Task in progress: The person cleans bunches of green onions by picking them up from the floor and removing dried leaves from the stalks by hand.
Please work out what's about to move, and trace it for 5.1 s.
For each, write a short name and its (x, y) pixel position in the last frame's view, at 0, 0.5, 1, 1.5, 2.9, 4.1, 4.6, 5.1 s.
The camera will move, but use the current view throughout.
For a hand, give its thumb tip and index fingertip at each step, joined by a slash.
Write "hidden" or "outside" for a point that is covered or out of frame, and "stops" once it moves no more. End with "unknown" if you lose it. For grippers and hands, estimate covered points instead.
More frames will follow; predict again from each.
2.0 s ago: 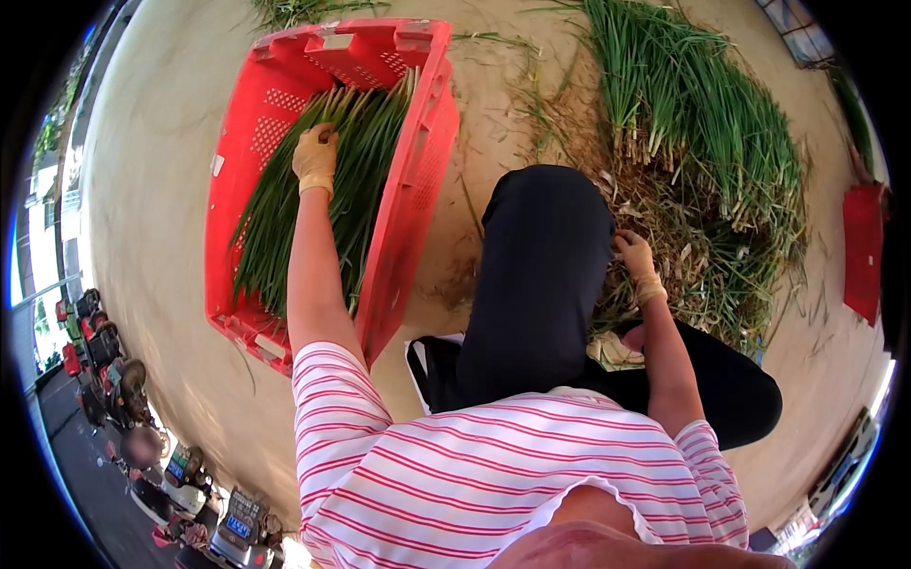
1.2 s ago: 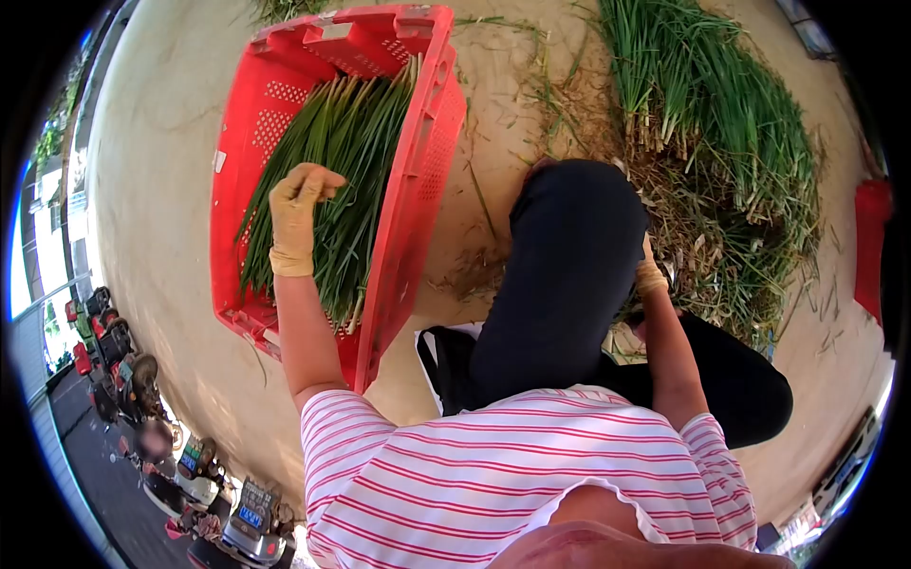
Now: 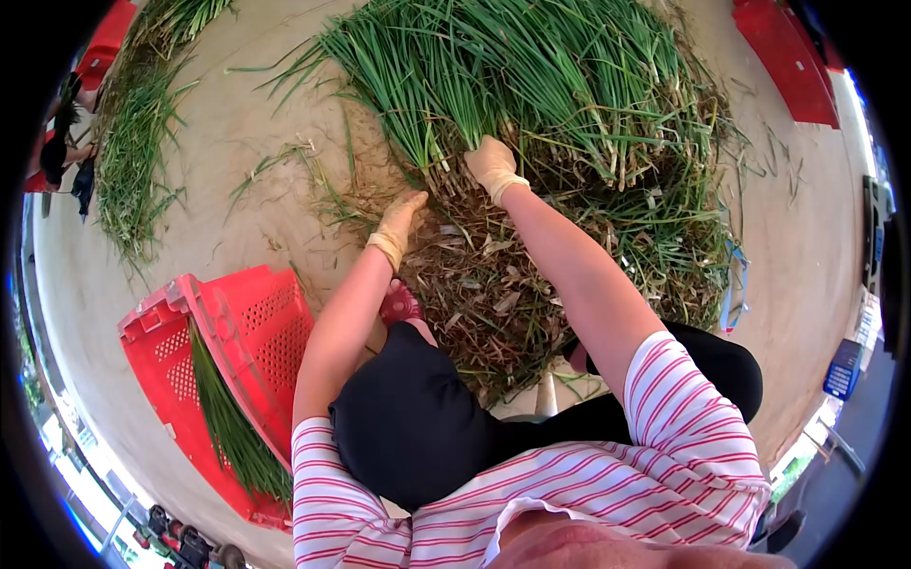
bunch of green onions: (399, 100) (404, 114) (389, 115) (392, 124) (334, 158) (494, 159) (443, 253) (206, 308)
left hand: (426, 192)/(423, 192) (419, 171)/(424, 169) (412, 165)/(407, 168) (396, 162)/(406, 167) (331, 221)/(343, 220) (543, 462)/(530, 289) (499, 355)/(472, 300) (104, 426)/(119, 432)
right hand: (462, 155)/(485, 154) (442, 171)/(448, 165) (419, 203)/(420, 176) (426, 166)/(426, 157) (417, 157)/(421, 138) (488, 473)/(452, 378) (441, 335)/(439, 316) (644, 375)/(625, 358)

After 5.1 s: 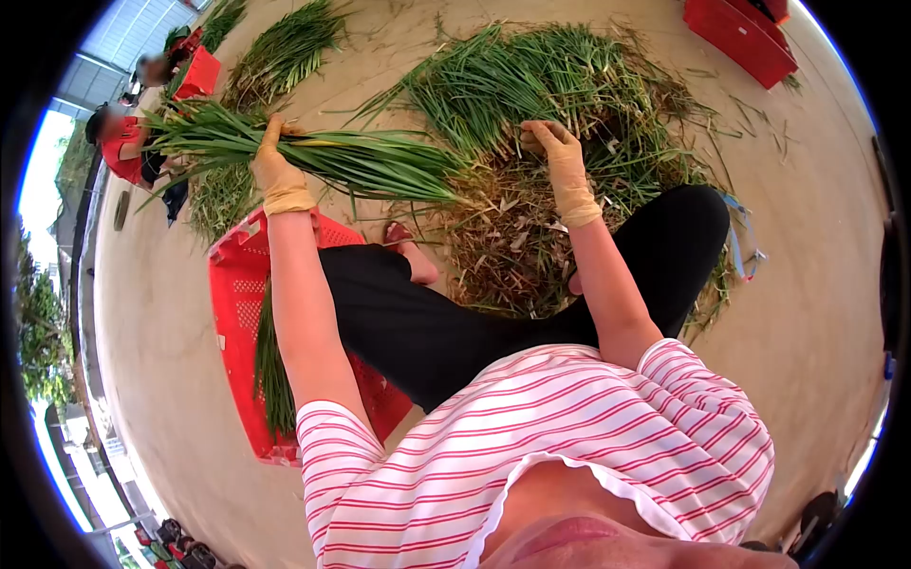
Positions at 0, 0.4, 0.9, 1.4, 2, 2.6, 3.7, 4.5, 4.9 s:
bunch of green onions: (325, 154) (322, 168) (322, 165) (326, 170) (352, 154) (327, 163) (327, 184) (324, 186) (316, 190)
left hand: (277, 119)/(281, 127) (254, 143)/(261, 150) (229, 157)/(239, 160) (229, 158)/(239, 155) (329, 112)/(337, 114) (249, 134)/(259, 132) (212, 176)/(221, 177) (211, 182)/(218, 185) (210, 184)/(218, 188)
right hand: (532, 125)/(523, 126) (474, 162)/(484, 151) (586, 134)/(561, 136) (562, 139)/(548, 142) (500, 67)/(490, 74) (498, 139)/(488, 149) (471, 162)/(456, 168) (463, 170)/(448, 176) (545, 148)/(531, 156)

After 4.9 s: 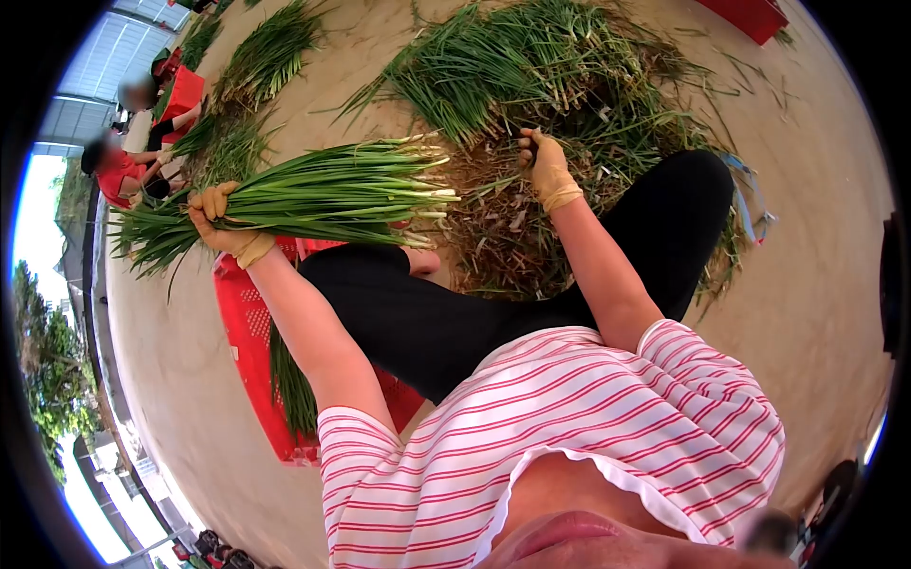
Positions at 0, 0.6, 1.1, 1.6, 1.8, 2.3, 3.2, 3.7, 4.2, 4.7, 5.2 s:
left hand: (192, 211)/(201, 214) (201, 201)/(208, 205) (208, 190)/(215, 193) (221, 177)/(229, 179) (222, 180)/(230, 183) (209, 194)/(218, 197) (204, 200)/(211, 202) (203, 199)/(210, 201) (196, 206)/(203, 209) stops
right hand: (529, 124)/(515, 134) (537, 121)/(530, 128) (439, 152)/(440, 163) (416, 169)/(417, 168) (499, 103)/(485, 108) (448, 168)/(447, 156) (446, 177)/(442, 161) (481, 143)/(477, 142) (452, 160)/(452, 160) (440, 195)/(433, 183) (442, 194)/(436, 184)

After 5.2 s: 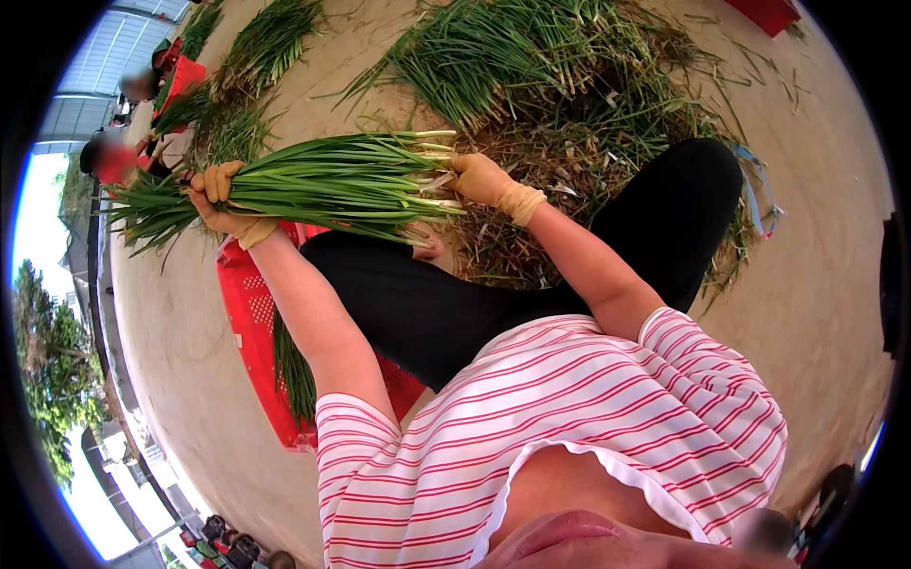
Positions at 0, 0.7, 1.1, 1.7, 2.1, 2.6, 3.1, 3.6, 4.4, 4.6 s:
bunch of green onions: (296, 185) (303, 180) (303, 180) (296, 184) (301, 183) (303, 181) (314, 156) (317, 163) (283, 197) (286, 192)
left hand: (192, 195)/(201, 198) (193, 196)/(198, 199) (197, 190)/(205, 193) (193, 197)/(199, 202) (195, 194)/(202, 196) (197, 189)/(206, 192) (262, 131)/(272, 133) (271, 135)/(280, 137) (195, 202)/(205, 201) (193, 202)/(205, 199)
right hand: (444, 180)/(438, 169) (453, 160)/(445, 156) (502, 134)/(498, 143) (475, 136)/(466, 144) (436, 176)/(435, 163) (442, 160)/(442, 172) (429, 165)/(427, 179) (528, 88)/(518, 102) (590, 73)/(573, 82) (459, 154)/(455, 148)

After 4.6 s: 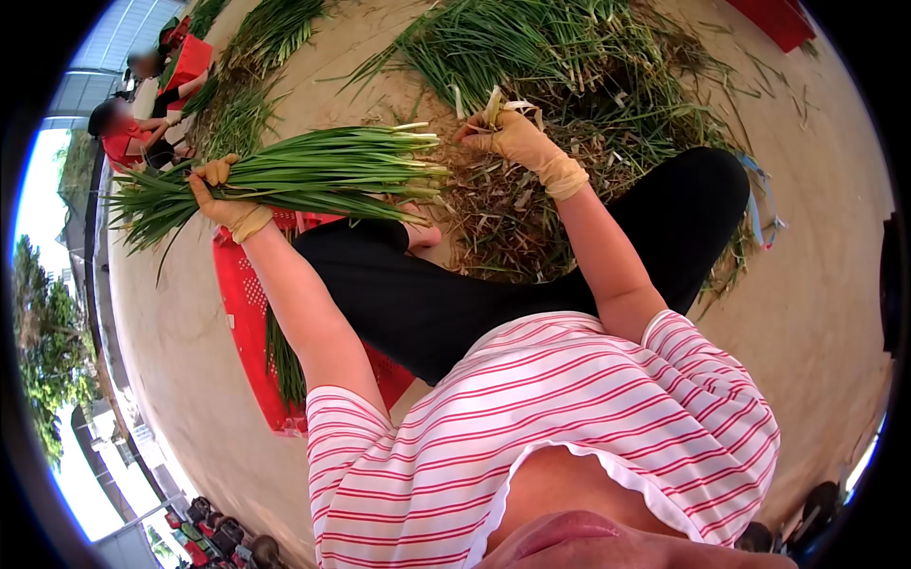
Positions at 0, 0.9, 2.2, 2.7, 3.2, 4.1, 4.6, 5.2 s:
bunch of green onions: (285, 174) (306, 152) (319, 148) (310, 151) (307, 140) (320, 145) (306, 147) (311, 151)
left hand: (191, 180)/(202, 177) (226, 130)/(236, 131) (233, 129)/(241, 130) (226, 134)/(236, 135) (263, 104)/(273, 105) (243, 118)/(256, 119) (211, 154)/(222, 155) (216, 150)/(226, 150)
right hand: (463, 143)/(460, 137) (464, 126)/(462, 130) (468, 119)/(468, 122) (472, 112)/(480, 135) (560, 60)/(551, 72) (480, 118)/(470, 127) (511, 98)/(515, 104) (476, 116)/(471, 128)

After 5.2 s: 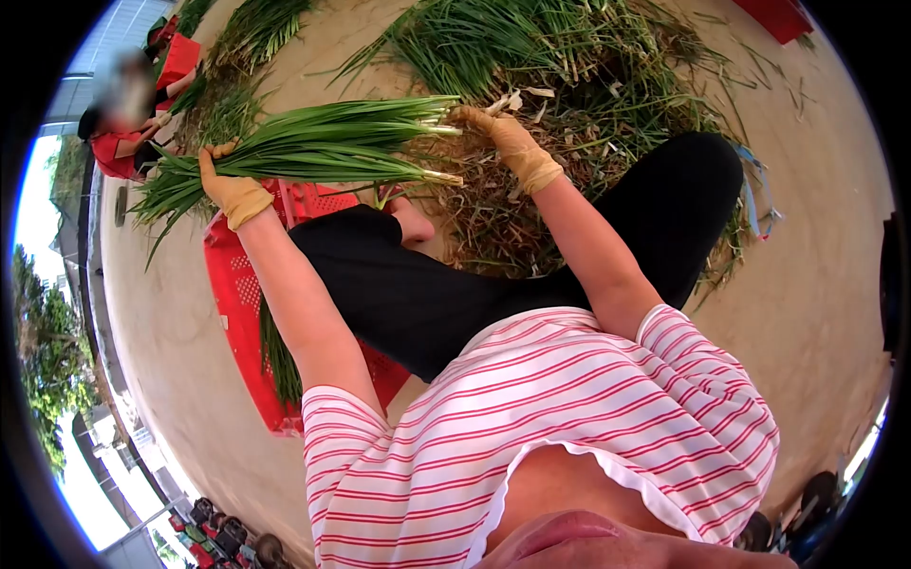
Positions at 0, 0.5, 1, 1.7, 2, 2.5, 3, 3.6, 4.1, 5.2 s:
bunch of green onions: (299, 148) (301, 144) (305, 144) (313, 139) (315, 135) (316, 131) (281, 150) (304, 141) (293, 138) (326, 114)
left hand: (203, 150)/(213, 150) (200, 152)/(210, 150) (209, 142)/(220, 142) (216, 135)/(227, 137) (232, 113)/(243, 116) (223, 124)/(234, 123) (205, 137)/(216, 138) (226, 121)/(237, 121) (218, 119)/(231, 119) (269, 75)/(277, 69)
right hand: (468, 108)/(463, 120) (471, 127)/(468, 128) (533, 111)/(523, 122) (438, 132)/(430, 135) (421, 152)/(419, 154) (535, 69)/(517, 89) (520, 134)/(528, 121) (441, 142)/(445, 147) (461, 118)/(459, 135) (392, 78)/(388, 62)

